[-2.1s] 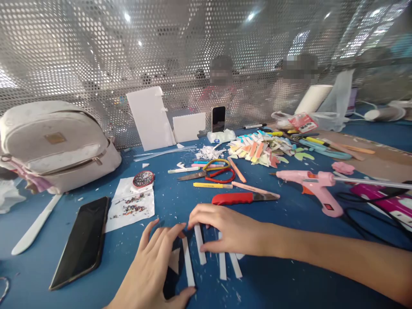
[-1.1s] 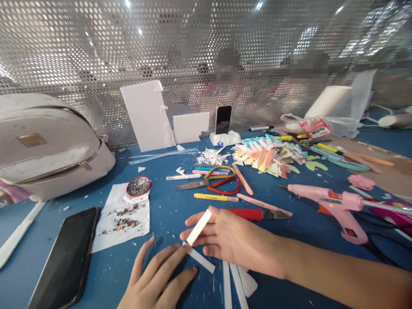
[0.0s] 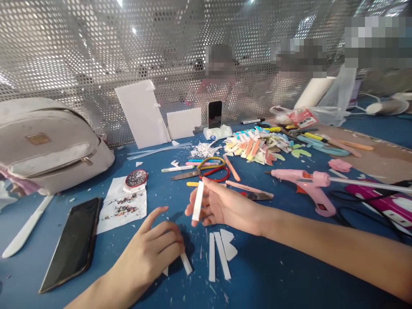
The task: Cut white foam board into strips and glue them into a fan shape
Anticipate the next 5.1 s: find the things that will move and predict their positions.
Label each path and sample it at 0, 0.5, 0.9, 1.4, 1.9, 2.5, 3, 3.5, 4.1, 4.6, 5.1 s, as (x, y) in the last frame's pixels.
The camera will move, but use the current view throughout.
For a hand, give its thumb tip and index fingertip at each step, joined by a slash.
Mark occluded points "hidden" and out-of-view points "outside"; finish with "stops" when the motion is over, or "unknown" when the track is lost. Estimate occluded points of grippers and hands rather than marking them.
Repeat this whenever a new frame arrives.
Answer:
white foam strip: (198, 202) (198, 217) (195, 234) (194, 247) (192, 258) stops
white foam strip: (212, 257) (212, 257) (212, 257) (212, 257) (212, 257) (212, 257) (201, 244) (202, 237) (202, 251) (199, 255) (200, 256)
left hand: (175, 246)/(182, 254) (176, 245)/(188, 254) (174, 237)/(185, 246) (177, 251)/(183, 232) (172, 278)/(179, 232) (154, 261)/(174, 227) (161, 261)/(175, 227) (170, 261)/(183, 239) (183, 301)/(180, 236) (181, 286)/(179, 238) (175, 280)/(172, 228)
right hand: (200, 177)/(192, 202) (188, 209)/(187, 223) (190, 227)/(193, 236) (187, 259)/(187, 227) (190, 288)/(183, 237) (213, 292)/(202, 241) (207, 259)/(198, 240) (195, 223)/(198, 228) (206, 269)/(200, 227) (201, 286)/(201, 234) (220, 277)/(210, 236)

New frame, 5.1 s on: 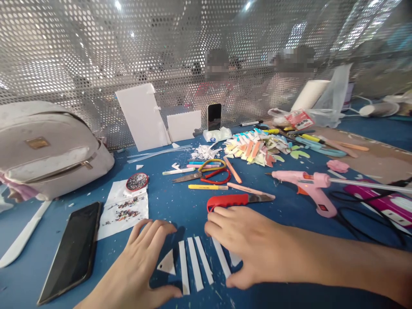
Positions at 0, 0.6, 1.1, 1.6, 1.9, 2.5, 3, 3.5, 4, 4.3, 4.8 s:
white foam strip: (221, 257) (221, 265) (215, 258) stops
heart-shaped white foam piece: (235, 259) (235, 259) (235, 259) (235, 259) (228, 238) (224, 240) (221, 238) (225, 250) (224, 248) (225, 251) (223, 247)
left hand: (179, 286)/(176, 233) (178, 301)/(179, 228) (157, 267)/(177, 228) (160, 262)/(178, 230) (161, 260)/(178, 229) (160, 259)/(179, 229) (161, 258)/(179, 229) (164, 261)/(180, 229) (170, 233)/(181, 217) (204, 184)/(204, 175) (192, 150)/(190, 144)
right hand: (225, 282)/(214, 240) (220, 237)/(216, 243) (221, 283)/(209, 239) (243, 273)/(218, 228) (228, 240)/(226, 235) (228, 236)/(209, 235) (231, 256)/(213, 230) (235, 264)/(208, 237) (226, 263)/(213, 239) (223, 267)/(218, 252) (216, 160)/(209, 161)

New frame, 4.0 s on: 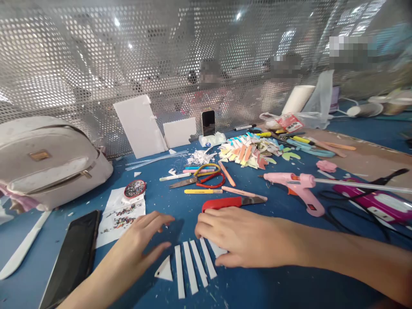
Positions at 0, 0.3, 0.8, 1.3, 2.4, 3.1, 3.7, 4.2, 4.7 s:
scissors with red and yellow handles: (199, 179) (199, 179) (199, 179) (199, 179) (199, 179) (199, 179) (198, 179) (194, 175) (211, 169)
left hand: (166, 237)/(176, 221) (199, 188)/(199, 180) (186, 156)/(184, 151) (183, 152)/(181, 146) (154, 107)/(154, 106) (147, 169)/(147, 168) (159, 182)/(160, 180) (155, 178)/(156, 177) (151, 165)/(150, 163)
right hand: (219, 264)/(206, 241) (215, 267)/(210, 253) (206, 165)/(200, 166) (177, 133)/(178, 131) (176, 137)/(176, 134) (180, 157)/(179, 153) (213, 185)/(210, 180) (203, 178)/(202, 170) (227, 179)/(228, 169)

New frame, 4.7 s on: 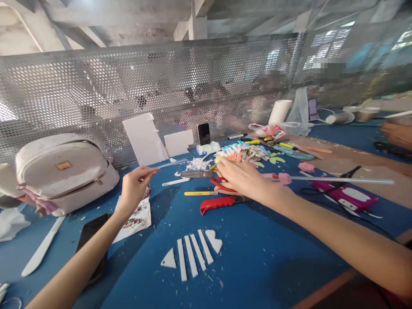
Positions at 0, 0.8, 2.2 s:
scissors with red and yellow handles: (207, 173) (199, 169) (197, 179)
left hand: (156, 171)/(155, 169) (149, 175)/(148, 176) (170, 224)/(173, 229)
right hand: (219, 180)/(220, 172) (203, 175)/(203, 167) (205, 221)/(204, 224)

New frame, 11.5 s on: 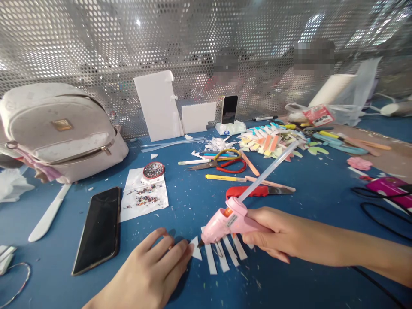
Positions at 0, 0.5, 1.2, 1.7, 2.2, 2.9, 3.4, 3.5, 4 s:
right hand: (238, 234)/(249, 245) (237, 233)/(248, 242) (238, 230)/(247, 239) (240, 235)/(248, 247) (232, 231)/(235, 236) (237, 231)/(244, 238) (237, 230)/(237, 235) (237, 231)/(237, 235) (238, 228)/(235, 229)

